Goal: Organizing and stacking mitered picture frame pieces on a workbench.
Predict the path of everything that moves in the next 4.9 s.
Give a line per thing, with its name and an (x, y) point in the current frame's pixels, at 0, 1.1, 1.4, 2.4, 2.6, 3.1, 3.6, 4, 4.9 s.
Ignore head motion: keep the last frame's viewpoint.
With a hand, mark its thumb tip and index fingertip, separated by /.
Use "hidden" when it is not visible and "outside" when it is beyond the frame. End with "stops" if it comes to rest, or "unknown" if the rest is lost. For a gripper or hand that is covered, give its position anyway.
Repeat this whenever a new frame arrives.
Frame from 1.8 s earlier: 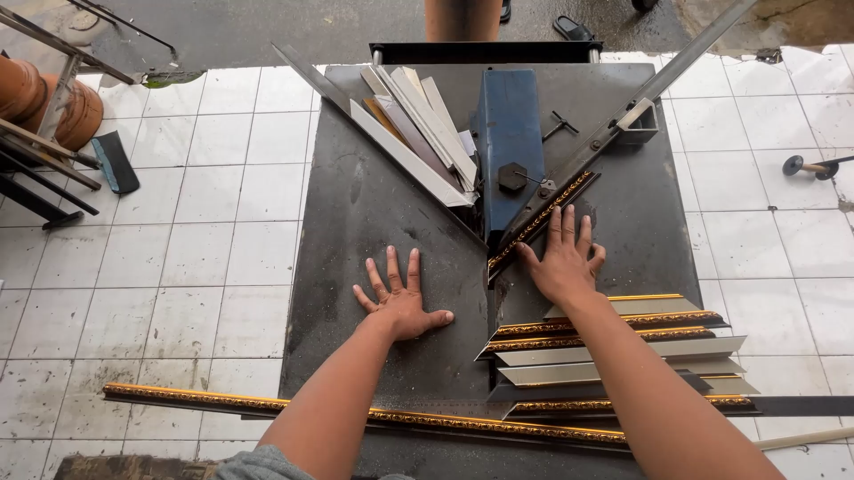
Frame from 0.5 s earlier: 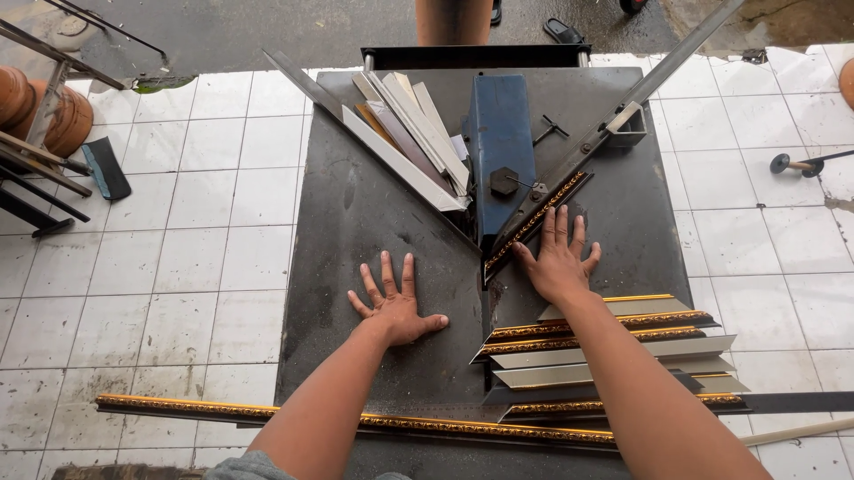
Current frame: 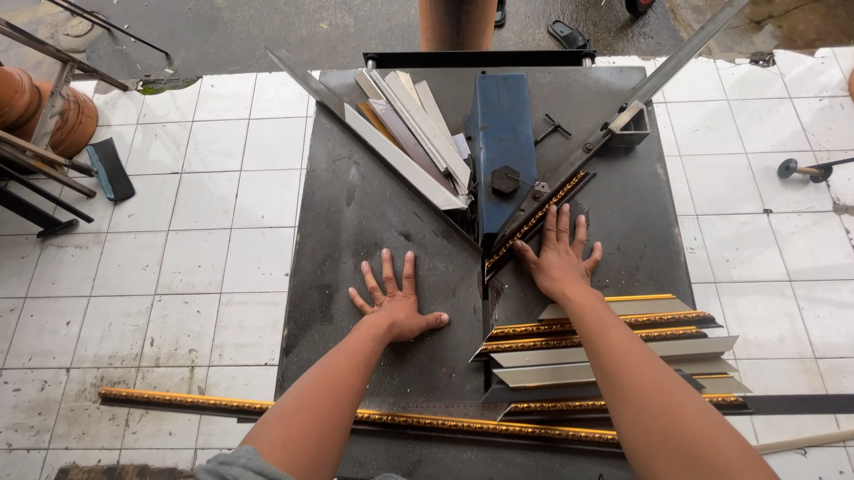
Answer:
short black and gold mitered frame piece: (538, 223) (541, 230) (544, 238) (540, 222) (540, 224) (540, 224) (537, 187) (541, 215) (542, 210)
left hand: (447, 318)/(409, 255) (446, 325)/(408, 260) (447, 325)/(407, 260) (448, 324)/(408, 258) (447, 324)/(408, 258) (449, 324)/(409, 258) (449, 283)/(409, 223) (450, 312)/(412, 248) (450, 306)/(412, 242)
right hand: (519, 242)/(550, 210) (517, 262)/(523, 242) (522, 266)/(515, 259) (525, 241)/(554, 210) (522, 244)/(553, 212) (524, 246)/(553, 215) (519, 211)/(549, 181) (524, 236)/(554, 206) (524, 232)/(554, 203)

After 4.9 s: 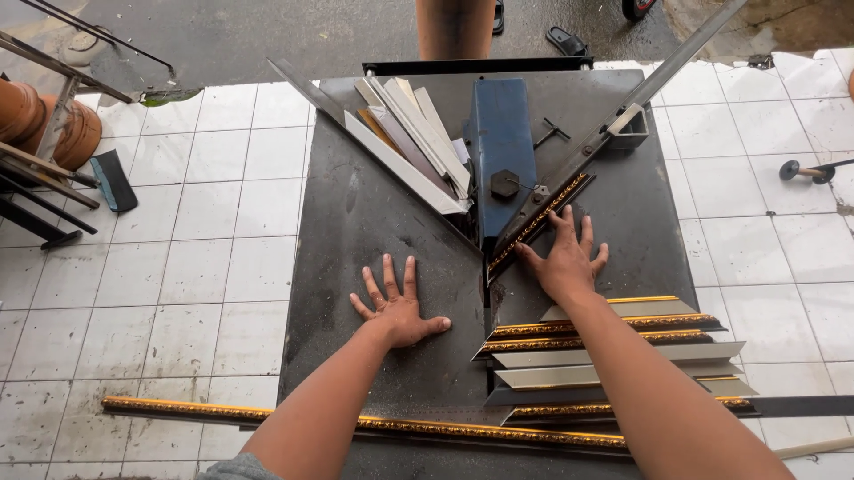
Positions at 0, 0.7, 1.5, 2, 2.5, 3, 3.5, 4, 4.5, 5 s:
short black and gold mitered frame piece: (539, 224) (537, 225) (535, 236) (533, 207) (535, 208) (537, 236) stops
right hand: (522, 246)/(552, 216) (519, 245)/(549, 216) (519, 257)/(547, 226) (517, 227)/(546, 199) (519, 229)/(547, 200) (520, 256)/(548, 226) stops

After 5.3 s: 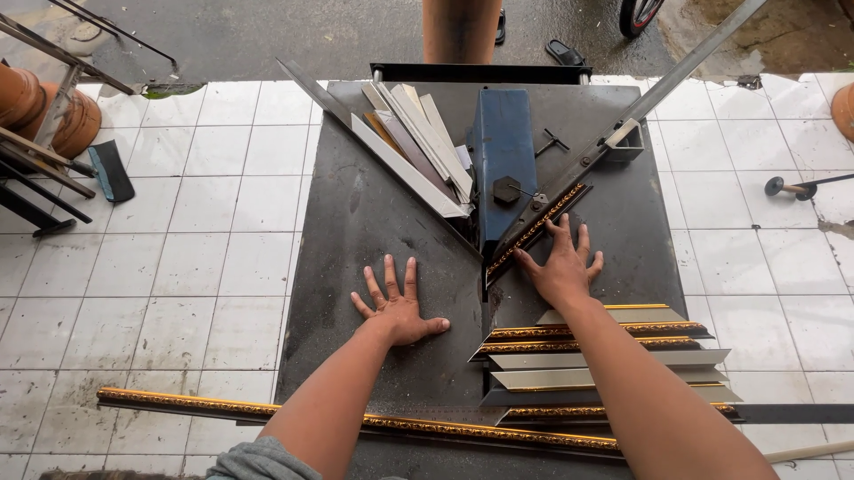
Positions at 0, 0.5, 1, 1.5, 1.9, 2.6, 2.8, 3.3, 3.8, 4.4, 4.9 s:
short black and gold mitered frame piece: (536, 232) (537, 220) (536, 207) (537, 225) stops
left hand: (448, 324)/(411, 261) (448, 310)/(412, 248) (447, 295)/(411, 235) (447, 316)/(410, 253) stops
right hand: (519, 251)/(549, 223) (519, 240)/(548, 215) (518, 225)/(546, 202) (520, 244)/(548, 218) stops

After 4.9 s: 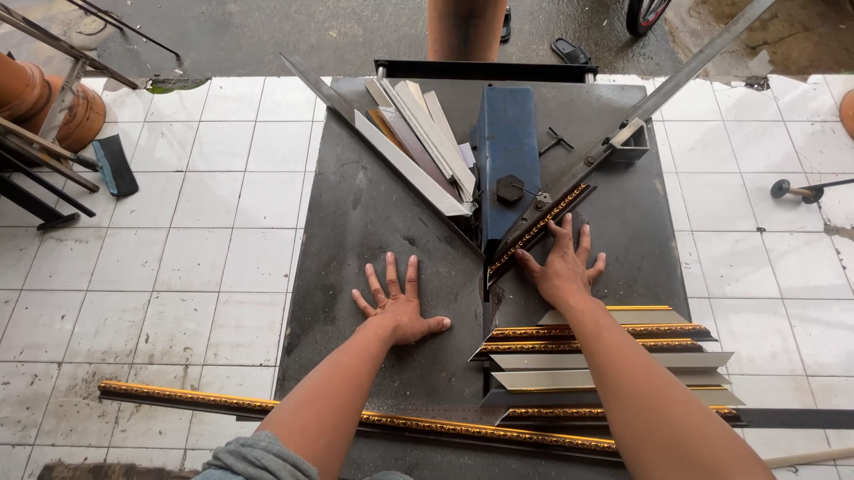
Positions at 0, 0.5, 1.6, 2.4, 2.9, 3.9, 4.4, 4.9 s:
short black and gold mitered frame piece: (539, 232) (539, 227) (540, 214) (558, 204) stops
left hand: (449, 323)/(412, 259) (450, 318)/(412, 254) (451, 303)/(414, 240) (645, 200)/(589, 185) (608, 206)/(583, 174) (592, 222)/(582, 180) (598, 221)/(582, 182) (611, 216)/(584, 180)
right hand: (520, 252)/(550, 226) (521, 246)/(551, 223) (522, 233)/(552, 209) (576, 238)/(579, 216) (687, 159)/(679, 164) (613, 119)/(613, 116) (630, 102)/(630, 105) (632, 96)/(617, 99)

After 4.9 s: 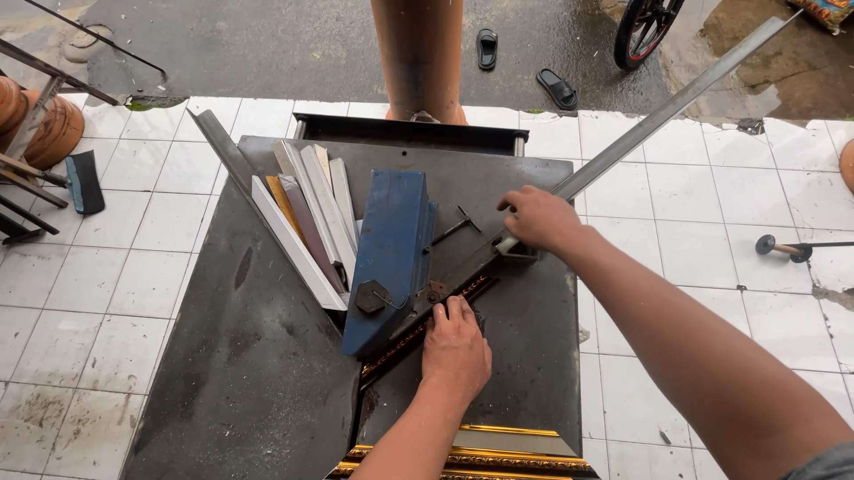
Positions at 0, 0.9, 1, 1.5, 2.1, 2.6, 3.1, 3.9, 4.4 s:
short black and gold mitered frame piece: (426, 328) (420, 335) (420, 334) (417, 332) (416, 335) (412, 335) (410, 335) outside outside
left hand: (483, 345)/(458, 300) (476, 352)/(456, 311) (477, 351)/(456, 310) (476, 351)/(455, 311) (477, 357)/(455, 313) (473, 356)/(453, 313) (463, 359)/(449, 309) outside outside
right hand: (509, 214)/(500, 210) (454, 254)/(496, 249) (459, 261)/(492, 247) (455, 266)/(492, 253) (487, 239)/(515, 239) (487, 249)/(502, 234) (483, 241)/(495, 229) outside/(462, 478) outside

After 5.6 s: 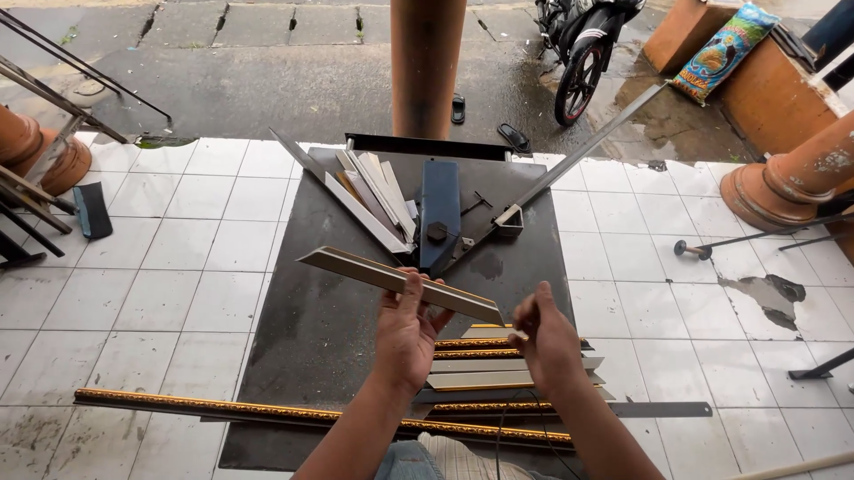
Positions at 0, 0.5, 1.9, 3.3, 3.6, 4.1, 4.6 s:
short black and gold mitered frame piece: (403, 284) (504, 356) (507, 368) stops
long black and gold molding strip: (324, 417) (324, 417) (320, 415) (326, 224) (325, 224) (334, 201) (333, 200)
left hand: (411, 275)/(410, 274) (409, 332)/(403, 329) (405, 433)/(426, 409) (375, 290)/(361, 265) (387, 291)/(373, 266) (383, 278)/(375, 243) (389, 288)/(384, 254)
right hand: (547, 284)/(529, 316) (547, 372)/(537, 355) (440, 430)/(433, 406) (403, 301)/(409, 299) (429, 297)/(431, 291) (470, 284)/(479, 262) (469, 286)/(480, 264)

